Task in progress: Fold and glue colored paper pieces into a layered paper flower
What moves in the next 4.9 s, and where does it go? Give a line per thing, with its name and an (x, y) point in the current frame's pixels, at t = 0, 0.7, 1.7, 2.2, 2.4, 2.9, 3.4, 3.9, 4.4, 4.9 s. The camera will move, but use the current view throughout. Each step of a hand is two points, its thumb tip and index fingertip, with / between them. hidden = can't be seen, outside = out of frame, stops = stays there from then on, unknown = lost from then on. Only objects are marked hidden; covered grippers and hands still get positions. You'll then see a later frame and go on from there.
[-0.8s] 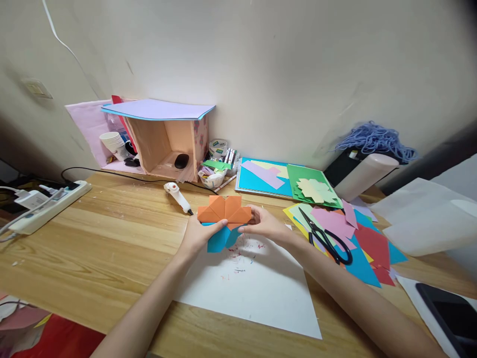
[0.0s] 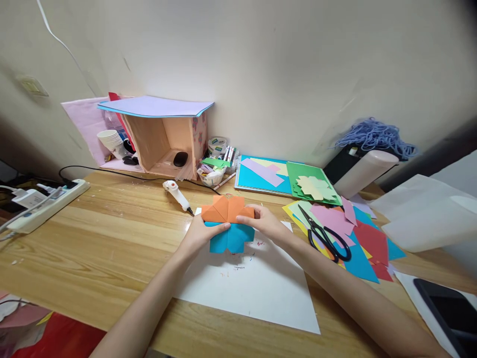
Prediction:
orange and blue folded paper flower: (228, 224) (230, 226) (229, 227) (144, 227) (142, 225) (143, 235) (152, 235) (148, 234) (151, 235) (153, 234)
white hot glue gun: (175, 193) (175, 193) (175, 193) (175, 193) (175, 193) (175, 193) (175, 193) (183, 188) (187, 187) (179, 192)
left hand: (230, 225)/(225, 212) (230, 223)/(226, 217) (232, 227)/(226, 218) (139, 239)/(148, 229) (140, 234)/(147, 231) (146, 245)/(151, 235) (150, 224)/(145, 227) (148, 230)/(130, 223) (150, 246)/(147, 220) (153, 231)/(153, 233)
right hand: (238, 220)/(234, 212) (239, 223)/(236, 218) (234, 231)/(235, 212) unknown

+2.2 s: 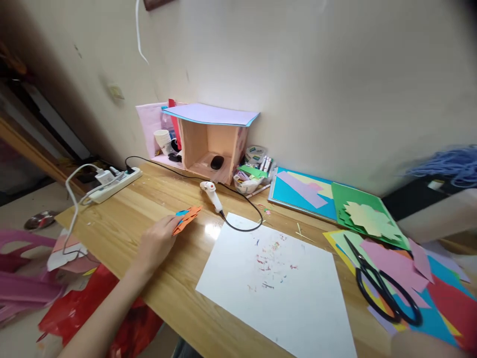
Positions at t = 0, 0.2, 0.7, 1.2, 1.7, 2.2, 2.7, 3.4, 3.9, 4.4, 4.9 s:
orange and blue folded paper flower: (185, 218) (182, 216) (182, 225) (187, 226) (185, 225) (187, 227) stops
white hot glue gun: (212, 195) (212, 195) (212, 195) (211, 192) (221, 190) (225, 189) (217, 192) (216, 199) (207, 204) stops
left hand: (180, 228)/(187, 221) (179, 224)/(184, 222) (184, 235)/(188, 227) (186, 216)/(181, 217) (185, 222)/(171, 211) (185, 236)/(185, 212) (189, 223)/(188, 225) stops

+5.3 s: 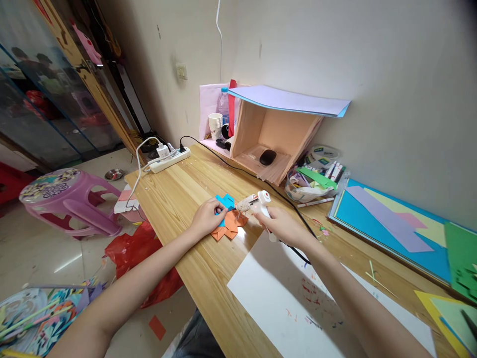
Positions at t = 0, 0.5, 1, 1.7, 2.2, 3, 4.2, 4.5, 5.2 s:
orange and blue folded paper flower: (227, 218) (227, 217) (228, 218) (228, 217) (228, 217) (228, 216) (225, 216) (224, 217) (218, 188)
white hot glue gun: (257, 203) (258, 203) (262, 202) (266, 201) (273, 198) (275, 196) (264, 192) (269, 187) (276, 189)
left hand: (227, 210)/(223, 214) (227, 210)/(223, 215) (228, 211)/(225, 214) (234, 211)/(226, 214) (233, 212)/(227, 214) (232, 208)/(225, 213) (225, 210)/(217, 198) (225, 211)/(215, 196) (214, 190)/(210, 186)
right hand: (254, 211)/(267, 226) (255, 212)/(268, 228) (261, 211)/(265, 224) (265, 208)/(265, 223) (270, 204)/(276, 221) (273, 202)/(280, 219) (258, 200)/(260, 208) (262, 194)/(264, 203) (272, 192)/(267, 200)

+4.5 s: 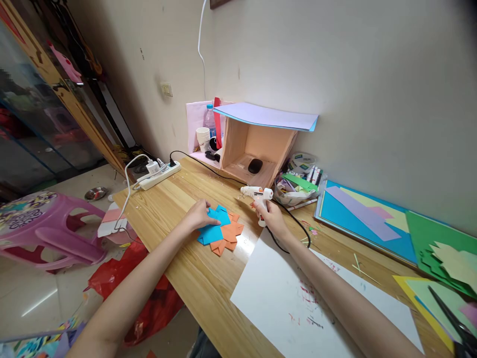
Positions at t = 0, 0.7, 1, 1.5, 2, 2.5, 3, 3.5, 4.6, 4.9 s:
orange and blue folded paper flower: (221, 229) (213, 201) (216, 225) (215, 227) (218, 227) (223, 222) stops
white hot glue gun: (260, 196) (267, 196) (269, 196) (267, 198) (264, 197) (253, 203) (252, 203) (252, 204) (233, 206) (234, 206)
left hand: (221, 223)/(210, 208) (210, 204)/(205, 200) (214, 234)/(219, 232) (208, 224)/(211, 211) (213, 225)/(207, 218) (219, 219)/(216, 222) (218, 219)/(214, 224) (218, 219)/(214, 222) (212, 214)/(213, 218) (212, 214)/(213, 218)
right hand: (255, 203)/(257, 211) (264, 200)/(260, 208) (266, 200)/(260, 206) (264, 202)/(262, 211) (261, 203)/(261, 213) (249, 214)/(257, 225) (250, 210)/(250, 222) (250, 209)/(249, 221) (230, 211)/(242, 224) (232, 212)/(244, 225)

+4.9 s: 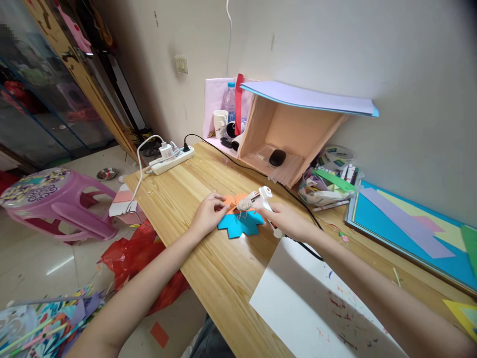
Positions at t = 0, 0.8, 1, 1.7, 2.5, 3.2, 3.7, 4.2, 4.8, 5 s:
orange and blue folded paper flower: (238, 216) (239, 216) (238, 215) (242, 222) (240, 226) stops
white hot glue gun: (259, 201) (271, 205) (275, 206) (295, 204) (297, 207) (280, 215) (275, 216) (259, 213) (267, 214) (269, 216)
left hand: (230, 206)/(230, 210) (234, 209)/(231, 210) (233, 209)/(231, 211) (236, 213)/(231, 202) (222, 221)/(215, 230) (235, 224)/(229, 225) (229, 216)/(228, 222) (229, 216)/(228, 221) (233, 220)/(229, 222) (234, 221)/(230, 221)
right hand: (256, 207)/(269, 224) (268, 210)/(272, 228) (275, 209)/(274, 228) (300, 208)/(283, 218) (301, 211)/(287, 220) (279, 225)/(285, 244) (272, 228)/(280, 245) (257, 221)/(270, 238) (264, 222)/(280, 241) (266, 225)/(278, 243)

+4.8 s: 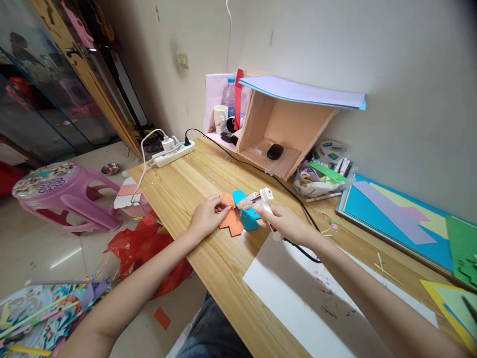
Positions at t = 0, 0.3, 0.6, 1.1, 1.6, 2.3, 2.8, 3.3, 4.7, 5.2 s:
orange and blue folded paper flower: (236, 213) (236, 213) (237, 213) (238, 211) (240, 211) stops
white hot glue gun: (260, 201) (262, 202) (269, 205) (291, 203) (294, 202) (284, 207) (273, 204) (272, 203) (290, 208) (296, 207)
left hand: (230, 208)/(227, 210) (231, 209)/(228, 210) (232, 207)/(227, 209) (231, 200)/(229, 193) (227, 210)/(221, 204) (239, 206)/(238, 209) (237, 203)/(237, 206) (237, 204)/(237, 207) (240, 204)/(236, 205) (234, 196)/(228, 195)
right hand: (257, 208)/(271, 225) (259, 210)/(270, 227) (266, 213)/(269, 229) (295, 207)/(278, 215) (298, 207)/(279, 215) (284, 211)/(285, 233) (270, 210)/(276, 228) (268, 208)/(278, 228) (293, 210)/(283, 223) (299, 207)/(283, 220)

